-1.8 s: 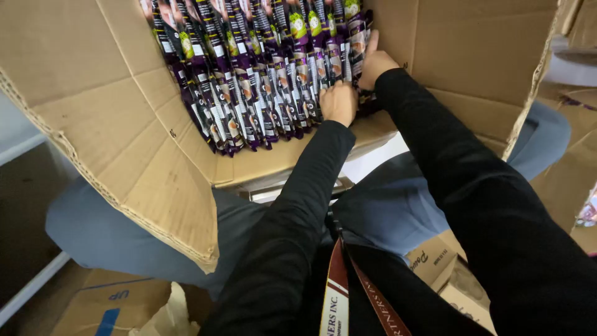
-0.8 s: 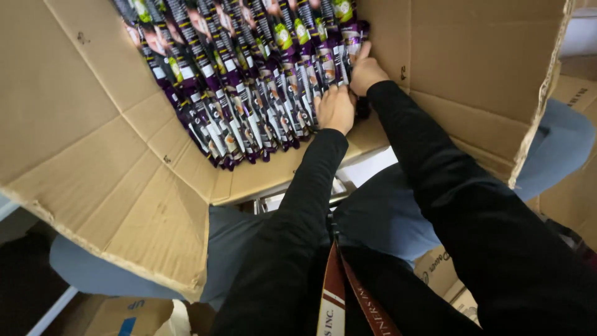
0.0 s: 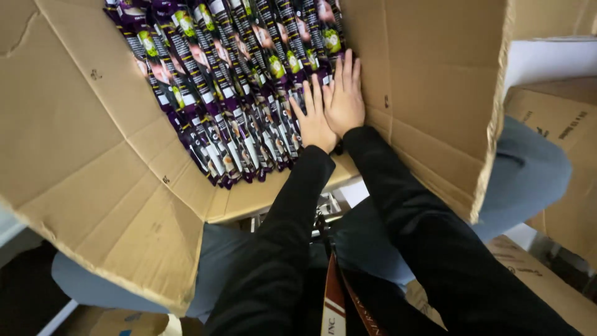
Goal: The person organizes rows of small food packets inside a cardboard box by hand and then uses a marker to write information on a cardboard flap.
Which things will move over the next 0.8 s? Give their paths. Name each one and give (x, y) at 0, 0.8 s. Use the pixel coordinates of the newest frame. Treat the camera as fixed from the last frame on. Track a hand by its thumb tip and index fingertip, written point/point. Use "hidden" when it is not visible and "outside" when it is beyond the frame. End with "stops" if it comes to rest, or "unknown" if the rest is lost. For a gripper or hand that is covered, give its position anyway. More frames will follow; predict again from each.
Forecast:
left hand: (337, 110)/(327, 79) (342, 132)/(330, 91)

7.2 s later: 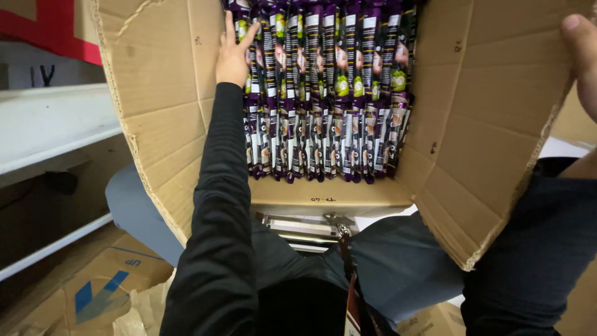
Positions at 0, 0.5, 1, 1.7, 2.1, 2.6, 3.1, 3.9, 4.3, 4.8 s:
left hand: (240, 58)/(257, 24) (269, 48)/(248, 25) (267, 46)/(250, 23) (277, 46)/(286, 24) (298, 41)/(292, 26) (313, 46)/(302, 19) (325, 45)/(307, 11) (326, 44)/(344, 24) (352, 43)/(354, 22) (382, 49)/(371, 22)

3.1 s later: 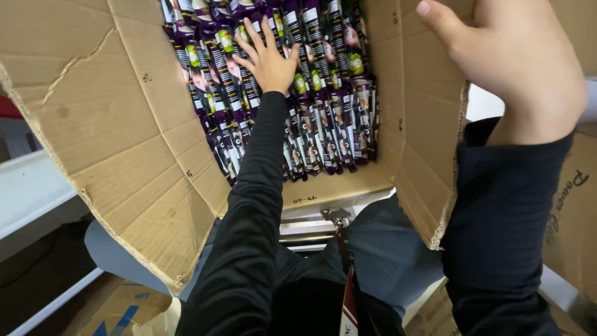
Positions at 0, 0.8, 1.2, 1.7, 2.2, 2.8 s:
left hand: (295, 46)/(268, 16) (296, 45)/(309, 20) (322, 38)/(319, 16) (354, 37)/(336, 12) (320, 29)/(326, 20) outside
right hand: (438, 15)/outside (407, 14)/(433, 4) (419, 15)/outside (420, 19)/outside (451, 14)/(446, 17) (461, 11)/(460, 19)

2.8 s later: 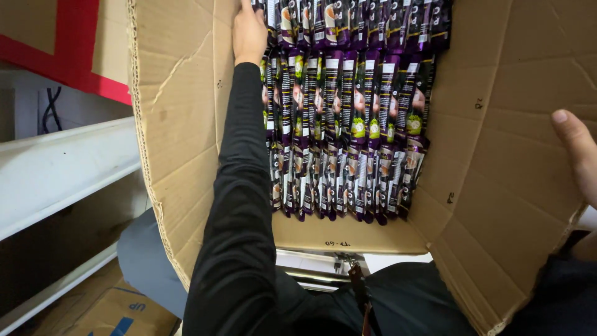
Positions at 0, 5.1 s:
right hand: (560, 113)/(545, 116) (506, 101)/(594, 42)

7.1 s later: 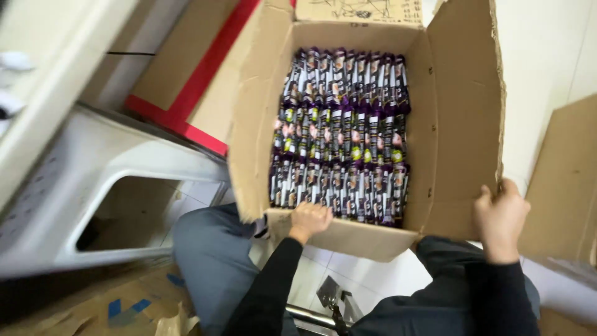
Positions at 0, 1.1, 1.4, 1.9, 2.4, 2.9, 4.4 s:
open cardboard box: (345, 135) (339, 186) (330, 193) (319, 244) (319, 244) (321, 235) (315, 237)
white marker pen: hidden hidden hidden (386, 303) (380, 298) (335, 251) (322, 249)
black marker cap: hidden hidden hidden (347, 311) (341, 335) (259, 270) hidden
right hand: (486, 187)/(496, 185) (396, 246)/(410, 246) (396, 244)/(417, 248) (364, 307)/(366, 301) (373, 285)/(376, 293) (313, 247)/(316, 240) (299, 246)/(303, 246)

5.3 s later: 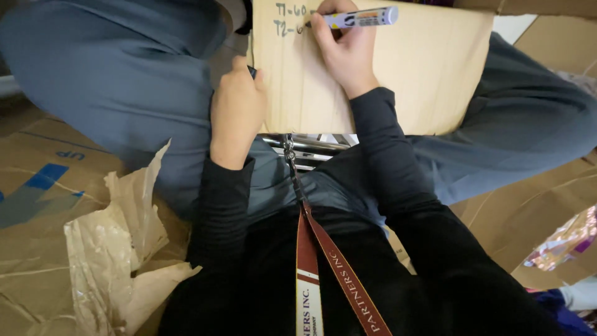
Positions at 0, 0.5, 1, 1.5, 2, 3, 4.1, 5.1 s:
white marker pen: (356, 19) (368, 12) (366, 25) (368, 26) (427, 3) hidden hidden hidden
right hand: (314, 19)/(320, 22) (323, 17)/(327, 18) (323, 21)/(328, 26) (330, 21)/(334, 24) outside/(384, 1) outside outside/(325, 6) unknown

